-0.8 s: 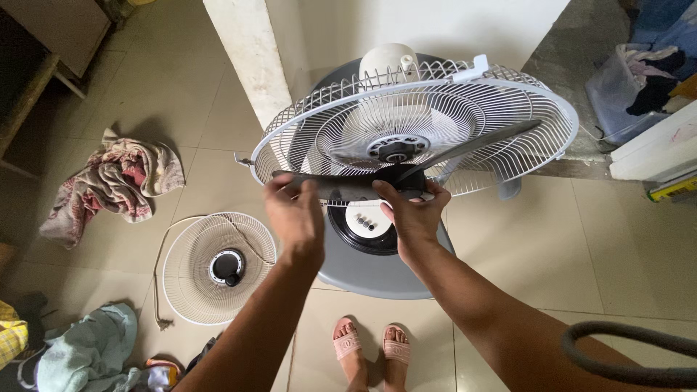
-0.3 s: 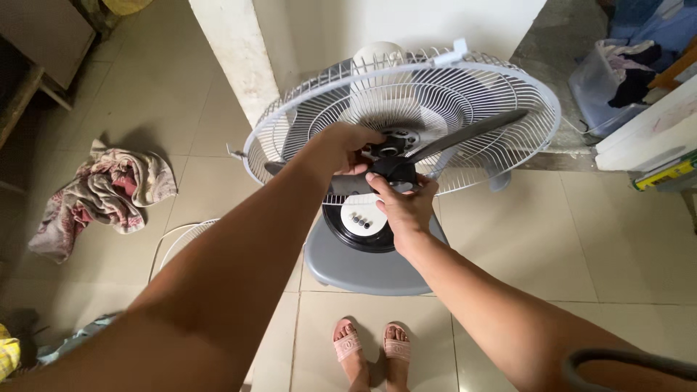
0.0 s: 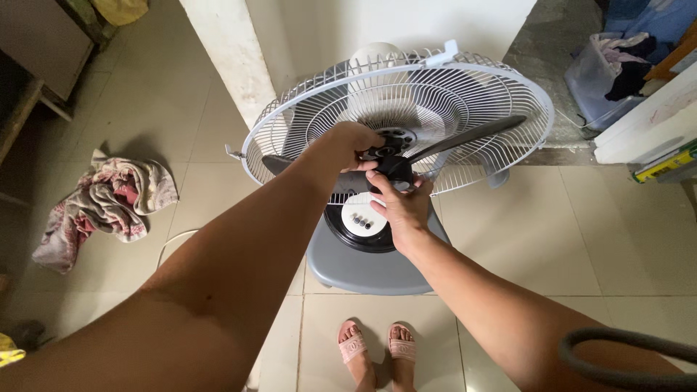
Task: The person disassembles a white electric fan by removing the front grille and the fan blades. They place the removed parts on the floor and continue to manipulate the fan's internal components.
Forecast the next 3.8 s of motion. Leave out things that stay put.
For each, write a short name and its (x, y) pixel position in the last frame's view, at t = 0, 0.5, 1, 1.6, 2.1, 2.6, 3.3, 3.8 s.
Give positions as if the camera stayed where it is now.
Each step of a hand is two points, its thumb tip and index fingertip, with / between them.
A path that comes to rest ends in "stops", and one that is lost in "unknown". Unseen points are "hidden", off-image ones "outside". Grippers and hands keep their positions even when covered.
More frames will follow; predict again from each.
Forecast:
left hand: (383, 140)/(377, 144) (367, 127)/(365, 135) (390, 146)/(376, 150) (406, 152)/(364, 160) (393, 149)/(379, 161) (392, 149)/(369, 159) (385, 152)/(361, 164) (358, 165)/(354, 162)
right hand: (371, 176)/(405, 176) (370, 178)/(393, 179) (367, 184)/(394, 179) (368, 187)/(388, 185) (368, 186)/(397, 185) (364, 190)/(383, 177) (392, 201)/(419, 203) (394, 206)/(393, 191)

